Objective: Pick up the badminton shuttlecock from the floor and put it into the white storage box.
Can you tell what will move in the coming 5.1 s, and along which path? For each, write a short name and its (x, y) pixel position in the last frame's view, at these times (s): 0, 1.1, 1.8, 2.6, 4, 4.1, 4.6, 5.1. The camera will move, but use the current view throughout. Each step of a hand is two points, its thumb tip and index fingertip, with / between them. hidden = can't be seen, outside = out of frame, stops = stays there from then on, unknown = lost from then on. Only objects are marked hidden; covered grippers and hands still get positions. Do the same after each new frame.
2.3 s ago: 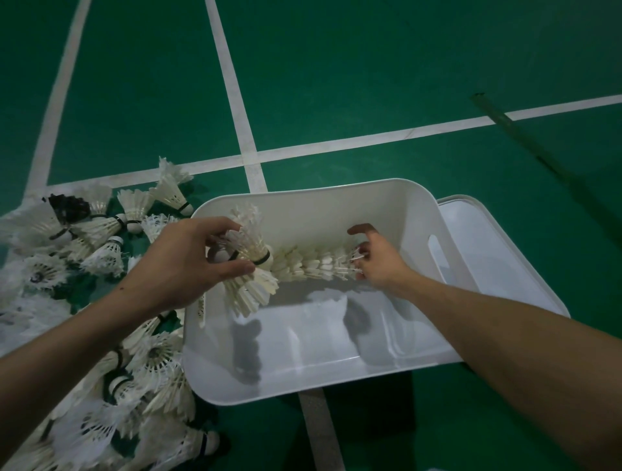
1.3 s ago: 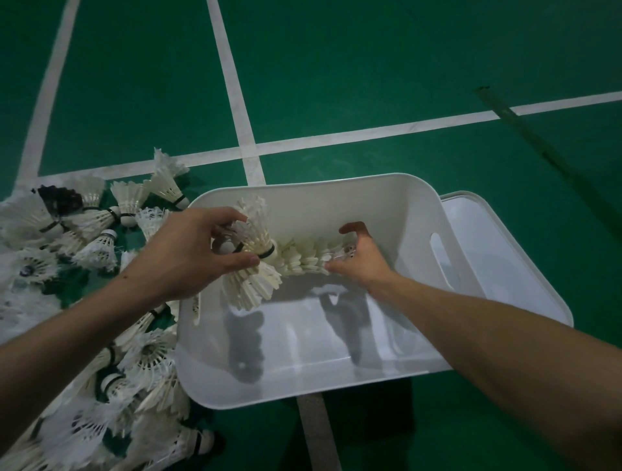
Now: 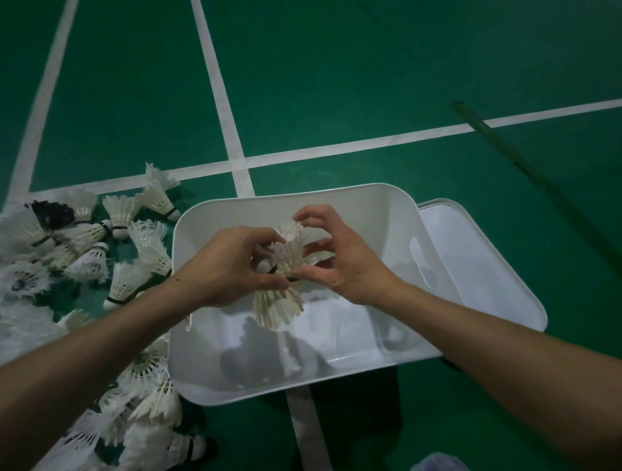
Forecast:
white shuttlecock with black band: (290, 253) (370, 241) (366, 244) (361, 259) (356, 262) stops
white shuttlecock with black band: hidden (331, 280) (316, 285) (320, 284) (325, 282) (325, 281) (348, 286) (369, 271)
cream feather shuttlecock: (275, 298) (308, 295) (286, 301) (288, 302) (299, 301) (300, 303) (320, 300) (321, 281)
left hand: (293, 283)/(290, 251) (331, 286)/(356, 240) (310, 297)/(339, 251) (313, 298)/(342, 252) (323, 290)/(339, 240) (324, 291)/(340, 240) (337, 291)/(352, 235) (337, 277)/(350, 228)
right hand: (290, 273)/(292, 220) (364, 242)/(374, 232) (362, 243)/(369, 240) (352, 264)/(352, 251) (353, 262)/(370, 236) (342, 267)/(353, 236) (331, 289)/(339, 250) (355, 273)/(363, 254)

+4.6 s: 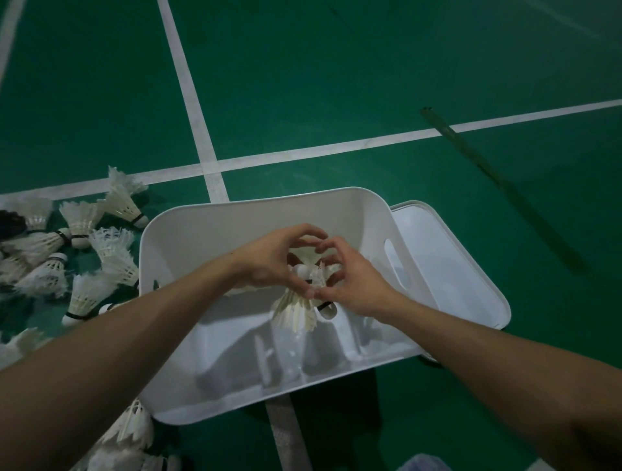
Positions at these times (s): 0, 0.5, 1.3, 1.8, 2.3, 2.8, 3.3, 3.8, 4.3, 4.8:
white shuttlecock with black band: (322, 293) (339, 277) (240, 295) (225, 309) (223, 312) (216, 320) stops
cream feather shuttlecock: (295, 306) (297, 287) (176, 314) (157, 326) (164, 329) (197, 309) (233, 282) (264, 299) (243, 307) (243, 309)
left hand: (313, 296)/(327, 239) (312, 282)/(324, 232) (201, 301)/(202, 266) (161, 321)/(155, 293) (167, 325)/(164, 292) (191, 321)/(185, 287) (228, 292)/(214, 271) (196, 323)/(187, 281) (175, 320)/(168, 286) (172, 320)/(164, 288)
right hand: (306, 294)/(314, 255) (330, 277)/(337, 258) (243, 297)/(252, 294) (219, 318)/(226, 305) (230, 320)/(231, 307) (244, 327)/(248, 308) (246, 288)/(258, 267) (269, 303)/(280, 287) (247, 314)/(253, 297) (247, 318)/(257, 297)

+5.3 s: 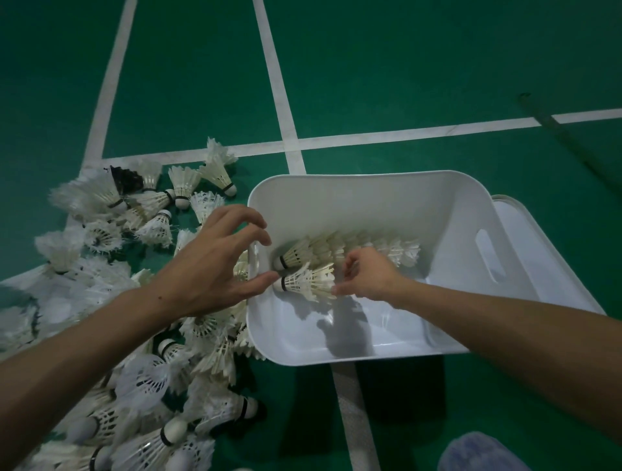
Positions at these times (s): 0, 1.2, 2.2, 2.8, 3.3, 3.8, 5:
frayed white shuttlecock: hidden (204, 345) (179, 272) (160, 267) (156, 174) (326, 131) (364, 274)
cream feather shuttlecock: hidden hidden hidden hidden (124, 178) (242, 121) (301, 207)
white shuttlecock with black band: hidden hidden hidden (155, 315) (116, 212) (220, 157) (286, 235)
left hand: (281, 277)/(270, 244) (141, 343)/(152, 295) (160, 326)/(181, 293) (160, 321)/(178, 276) (136, 219)/(132, 176) (244, 172)/(234, 111) (302, 245)/(298, 200)
right hand: (331, 293)/(343, 278) (179, 335)/(164, 293) (199, 242)/(178, 239) (188, 227)/(166, 230) (200, 156)/(175, 118) (330, 172)/(332, 145) (363, 284)/(376, 286)

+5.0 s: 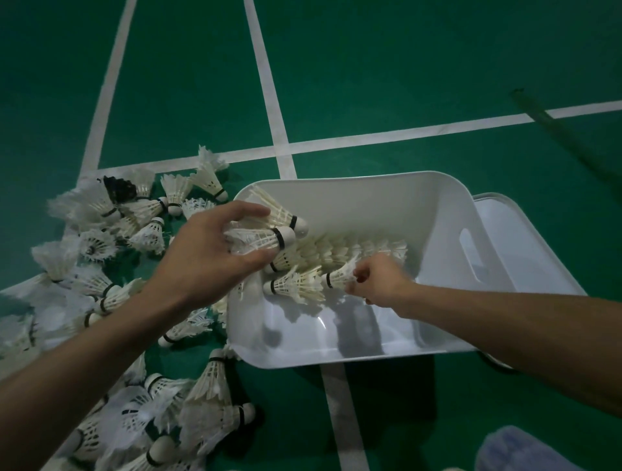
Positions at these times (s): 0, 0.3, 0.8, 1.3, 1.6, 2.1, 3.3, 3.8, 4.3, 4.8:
frayed white shuttlecock: (344, 276) (337, 283) (317, 282) (317, 282) (320, 288) stops
cream feather shuttlecock: (277, 213) (275, 214) (274, 214) (277, 215) (290, 225) (318, 258) (341, 281) (337, 279) (340, 284) (340, 284)
white shuttlecock with black band: (262, 240) (262, 240) (263, 241) (268, 244) (281, 254) (300, 280) (283, 265) (289, 269) (312, 278) (332, 266)
left hand: (278, 250)/(274, 206) (276, 250)/(272, 205) (279, 250)/(275, 207) (284, 255)/(279, 209) (297, 264)/(294, 217) (309, 292)/(318, 260) (295, 277)/(296, 253) (300, 279)/(300, 252) (312, 295)/(312, 247) (342, 291)/(346, 210)
right hand: (350, 286)/(361, 287) (344, 294)/(354, 298) (323, 299)/(323, 281) (325, 302)/(322, 289) (327, 306)/(329, 293) (325, 261)/(307, 213) (349, 288)/(359, 281) (343, 285)/(353, 277) (358, 293)/(362, 279) (342, 290)/(335, 231)

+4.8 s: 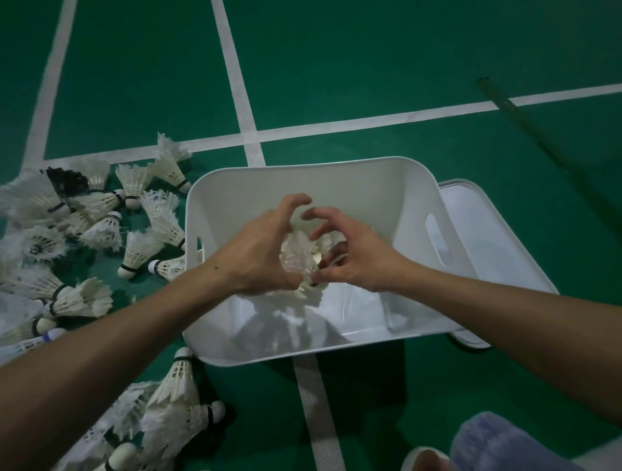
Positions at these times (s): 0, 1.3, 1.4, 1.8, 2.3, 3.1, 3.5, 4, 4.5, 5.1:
white shuttlecock with black band: (299, 254) (351, 256) (349, 256) (345, 269) (347, 257) (345, 272) (331, 271) (322, 265) (328, 269) (329, 270)
left hand: (310, 279)/(312, 196) (251, 265)/(247, 219) (252, 266)/(250, 220) (256, 266)/(252, 221) (260, 269)/(253, 228) (258, 270)/(252, 233) (258, 264)/(254, 228) stops
right hand: (311, 278)/(302, 218) (349, 268)/(360, 265) (343, 276)/(362, 265) (346, 267)/(359, 268) (353, 265)/(360, 255) (351, 274)/(356, 271) (328, 276)/(332, 260) (317, 288)/(323, 258) (324, 287)/(337, 258) (323, 249)/(356, 256)

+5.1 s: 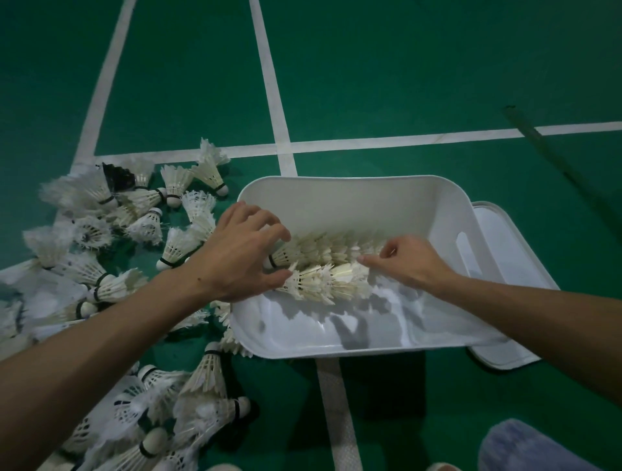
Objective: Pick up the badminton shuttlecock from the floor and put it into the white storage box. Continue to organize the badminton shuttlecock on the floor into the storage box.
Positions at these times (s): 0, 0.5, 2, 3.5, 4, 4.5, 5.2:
bunch of white shuttlecocks: hidden hidden (163, 393) (87, 342) (156, 229) (239, 146) (321, 155)
frayed white shuttlecock: hidden hidden (190, 396) (125, 361) (221, 192) (310, 132) (412, 164)
left hand: (299, 269)/(296, 232) (302, 268)/(298, 231) (175, 392)/(177, 351) (73, 345)/(85, 329) (141, 233)/(165, 165) (270, 184)/(266, 99) (332, 182)/(340, 115)
right hand: (355, 259)/(385, 269) (360, 287)/(380, 259) (179, 402)/(186, 363) (143, 363)/(141, 351) (197, 210)/(214, 187) (268, 149)/(287, 138) (390, 177)/(410, 169)

